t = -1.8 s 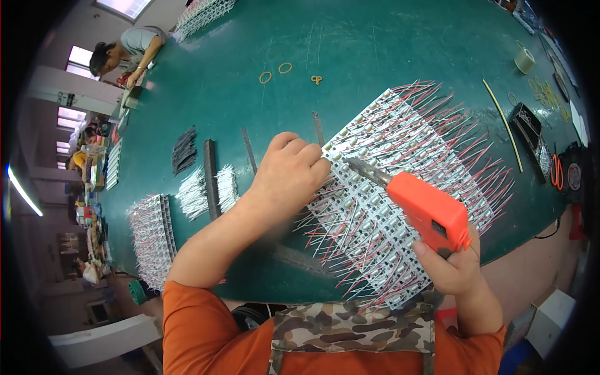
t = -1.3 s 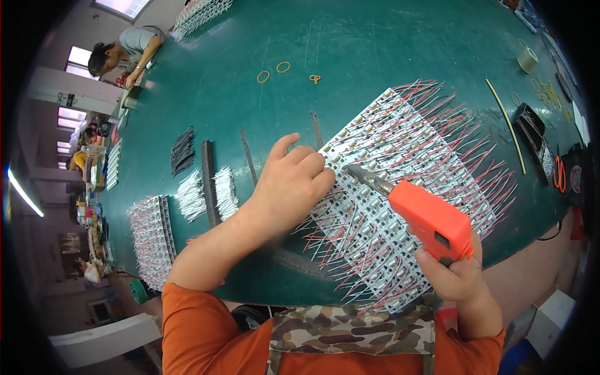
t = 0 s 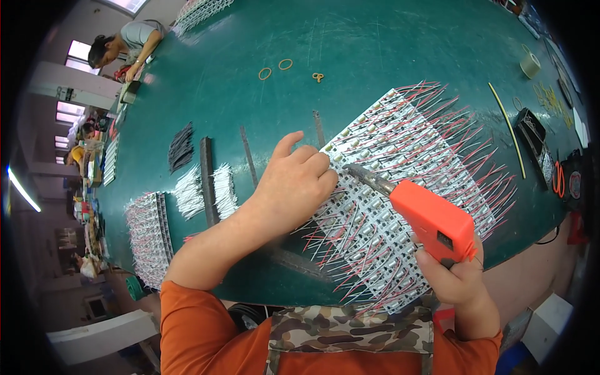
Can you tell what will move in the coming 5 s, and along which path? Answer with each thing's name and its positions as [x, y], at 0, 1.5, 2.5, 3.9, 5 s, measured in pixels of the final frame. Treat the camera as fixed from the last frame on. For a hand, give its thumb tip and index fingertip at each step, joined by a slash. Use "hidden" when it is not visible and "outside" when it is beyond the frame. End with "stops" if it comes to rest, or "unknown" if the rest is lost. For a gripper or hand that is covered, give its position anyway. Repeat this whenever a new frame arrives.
orange soldering gun: [426, 213] [417, 221] [427, 221] [421, 232] [432, 236]
right hand: [417, 256]/[423, 228] [413, 263]/[420, 220] [419, 259]/[425, 230] [417, 272]/[423, 235] [422, 276]/[430, 245]

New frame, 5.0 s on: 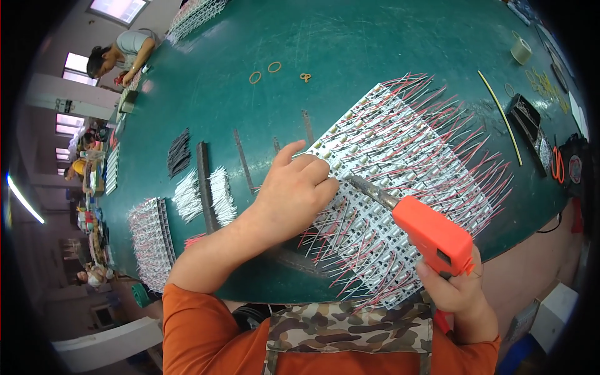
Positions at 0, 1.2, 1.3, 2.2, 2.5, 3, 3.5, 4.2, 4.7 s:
orange soldering gun: [427, 228] [416, 233] [416, 233] [433, 229] [469, 221] [470, 229] [468, 239] [468, 244] [479, 236]
left hand: [322, 191]/[330, 185] [321, 193]/[323, 191] [321, 193]/[322, 191] [305, 198]/[315, 191] [212, 176]/[215, 170] [222, 188]/[221, 184] [221, 196]/[223, 194] [221, 199]/[225, 190] [217, 192]/[217, 190]
right hand: [419, 269]/[425, 237] [413, 269]/[419, 229] [414, 269]/[419, 229] [424, 273]/[429, 239] [450, 263]/[460, 227] [453, 269]/[468, 232] [450, 276]/[460, 243] [449, 281]/[456, 251] [455, 274]/[471, 240]

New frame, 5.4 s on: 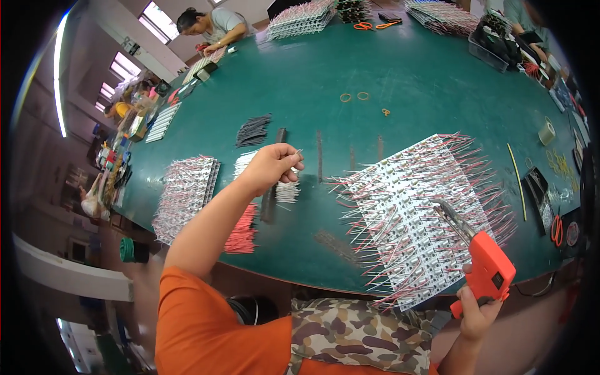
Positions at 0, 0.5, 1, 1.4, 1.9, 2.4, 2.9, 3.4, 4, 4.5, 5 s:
orange soldering gun: [487, 260] [488, 258] [482, 260] [478, 259] [472, 252] [457, 256] [450, 256] [448, 257] [455, 257] [454, 262] [448, 263]
small bunch of white wires: [294, 167] [309, 162] [324, 158] [337, 154] hidden hidden hidden hidden hidden hidden hidden
left hand: [299, 155]/[301, 159] [307, 166]/[305, 165] [318, 160]/[321, 157] [322, 157]/[332, 151] [376, 204]/[385, 199] [379, 211]/[386, 205] [379, 213]/[385, 206] [379, 213]/[385, 206] [379, 213]/[379, 209] [380, 215]/[385, 207] [379, 213]/[387, 208]
right hand: [466, 291]/[483, 262] [467, 289]/[483, 262] [462, 290]/[475, 263] [459, 290]/[471, 264] [459, 283]/[464, 258] [444, 291]/[451, 263] [436, 286]/[448, 256] [435, 289]/[445, 262] [440, 286]/[451, 261] [439, 291]/[452, 264] [435, 295]/[447, 266]

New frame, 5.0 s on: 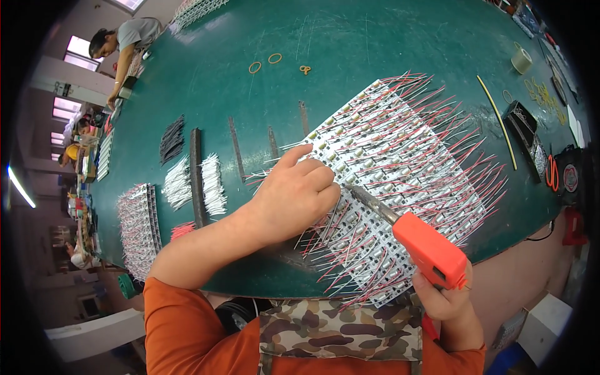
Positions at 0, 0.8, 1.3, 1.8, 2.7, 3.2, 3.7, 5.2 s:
orange soldering gun: [425, 243] [431, 244] [434, 245] [438, 253] [426, 252] [438, 250] [437, 254] [424, 258]
left hand: [324, 199]/[333, 191] [326, 198]/[332, 190] [325, 198]/[330, 191] [330, 206]/[338, 198] [329, 205]/[336, 200] [331, 206]/[328, 205] [329, 208]/[340, 201] [334, 209]/[331, 208]
right hand: [414, 283]/[423, 247] [415, 281]/[425, 247] [421, 279]/[429, 252] [424, 288]/[434, 262] [416, 288]/[427, 251] [424, 286]/[432, 259] [423, 290]/[435, 261] [414, 291]/[426, 257]

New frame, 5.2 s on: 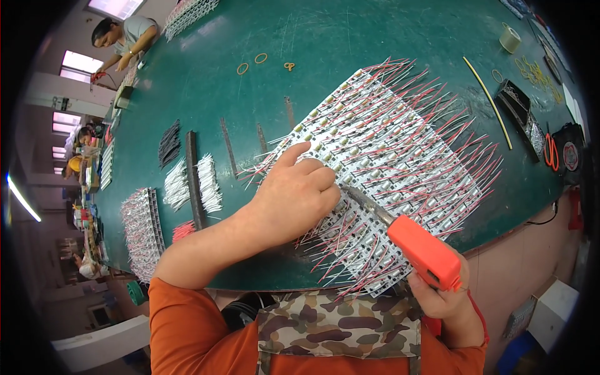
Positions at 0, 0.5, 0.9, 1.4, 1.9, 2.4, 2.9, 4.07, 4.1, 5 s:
orange soldering gun: [419, 245] [433, 244] [439, 248] [433, 252] [426, 252] [424, 253] [433, 254] [427, 257] stops
left hand: [325, 199]/[322, 198] [325, 199]/[321, 198] [324, 198]/[334, 190] [328, 205]/[338, 198] stops
right hand: [411, 279]/[421, 243] [417, 279]/[431, 246] [422, 281]/[435, 248] [419, 286]/[433, 249] [415, 288]/[426, 253] [415, 287]/[426, 251] [421, 285]/[436, 248] [415, 289]/[428, 255] stops

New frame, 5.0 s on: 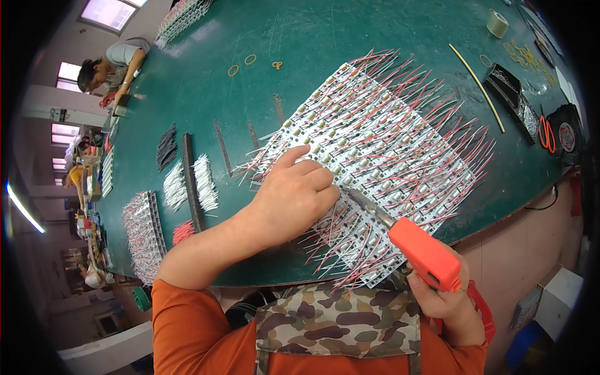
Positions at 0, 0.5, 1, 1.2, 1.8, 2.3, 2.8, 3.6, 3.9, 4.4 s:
orange soldering gun: [420, 247] [436, 244] [459, 229] [453, 226] [450, 229] [450, 229] [450, 231] [451, 229] [448, 228] [447, 224]
left hand: [321, 199]/[333, 192] [322, 198]/[334, 191] [216, 167]/[221, 161] [194, 157]/[198, 151] [205, 155]/[214, 151] [220, 159]/[230, 144] [218, 153]/[229, 137] [195, 160]/[197, 152] [204, 149]/[203, 136] [205, 155]/[209, 144]
right hand: [411, 278]/[422, 246] [421, 278]/[432, 244] [442, 266]/[449, 240] [439, 262]/[447, 235] [436, 262]/[444, 235] [436, 265]/[445, 235] [436, 265]/[445, 237] [436, 265]/[444, 234] stops

